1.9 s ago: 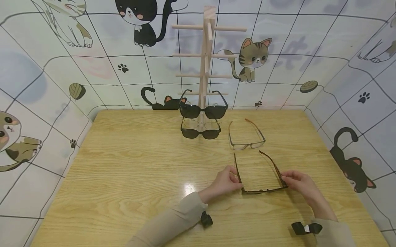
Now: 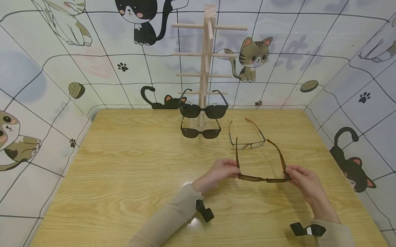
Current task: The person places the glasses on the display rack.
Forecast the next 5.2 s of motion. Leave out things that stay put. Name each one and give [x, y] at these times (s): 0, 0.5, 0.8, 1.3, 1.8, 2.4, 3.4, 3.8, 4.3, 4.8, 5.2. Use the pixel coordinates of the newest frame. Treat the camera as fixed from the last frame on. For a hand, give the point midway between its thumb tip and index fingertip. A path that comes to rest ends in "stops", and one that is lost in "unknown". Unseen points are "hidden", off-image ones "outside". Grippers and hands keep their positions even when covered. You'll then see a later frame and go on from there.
brown tortoiseshell sunglasses: [264, 176] [265, 172] [269, 166] [273, 156] [275, 144] [268, 132] [235, 115] [219, 105] [208, 91] [204, 88] [204, 89]
left hand: [242, 169] [243, 163] [246, 157] [248, 147] [249, 134] [239, 120] [205, 105] [189, 94] [181, 83] [178, 80] [178, 82]
right hand: [289, 168] [291, 165] [295, 160] [301, 151] [304, 138] [296, 123] [263, 105] [247, 95] [236, 84] [231, 80] [231, 81]

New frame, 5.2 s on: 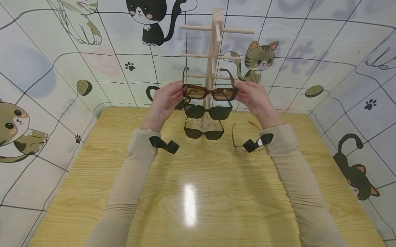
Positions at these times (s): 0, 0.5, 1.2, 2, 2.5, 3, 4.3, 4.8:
left hand: [184, 82] [185, 84] [183, 92] [192, 113] [208, 126] [226, 140] [237, 145] [238, 144]
right hand: [237, 83] [237, 84] [243, 93] [251, 112] [256, 120] [265, 128] [274, 138] [270, 141]

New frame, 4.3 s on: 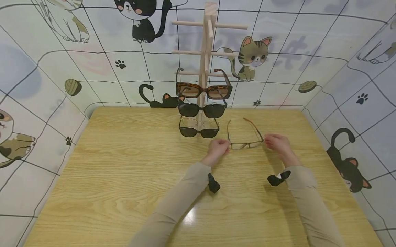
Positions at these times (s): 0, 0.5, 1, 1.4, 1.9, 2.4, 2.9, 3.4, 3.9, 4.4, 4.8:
gray-framed clear eyeglasses: [246, 141] [246, 141] [246, 141] [251, 142] [256, 141] [264, 139] [270, 138] [280, 132] [286, 124] [280, 113] [269, 105]
left hand: [233, 142] [233, 141] [234, 141] [236, 139] [240, 136] [246, 132] [252, 128] [259, 121] [262, 112] [253, 99] [241, 92]
right hand: [269, 135] [265, 137] [266, 138] [271, 138] [277, 138] [285, 138] [294, 135] [306, 130] [314, 120] [312, 105] [302, 95]

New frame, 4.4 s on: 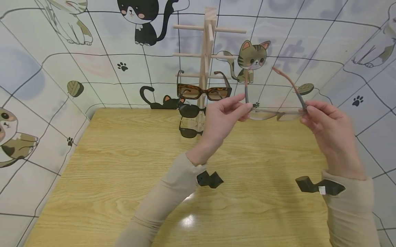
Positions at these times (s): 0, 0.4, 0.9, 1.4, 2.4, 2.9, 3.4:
gray-framed clear eyeglasses: [277, 110] [266, 102] [246, 93] [228, 87] [206, 68] stops
left hand: [251, 100] [240, 93] [219, 84] [200, 80] [179, 59] [180, 60] [181, 62]
right hand: [309, 106] [299, 97] [279, 85] [260, 78] [237, 60] [235, 60] [234, 63]

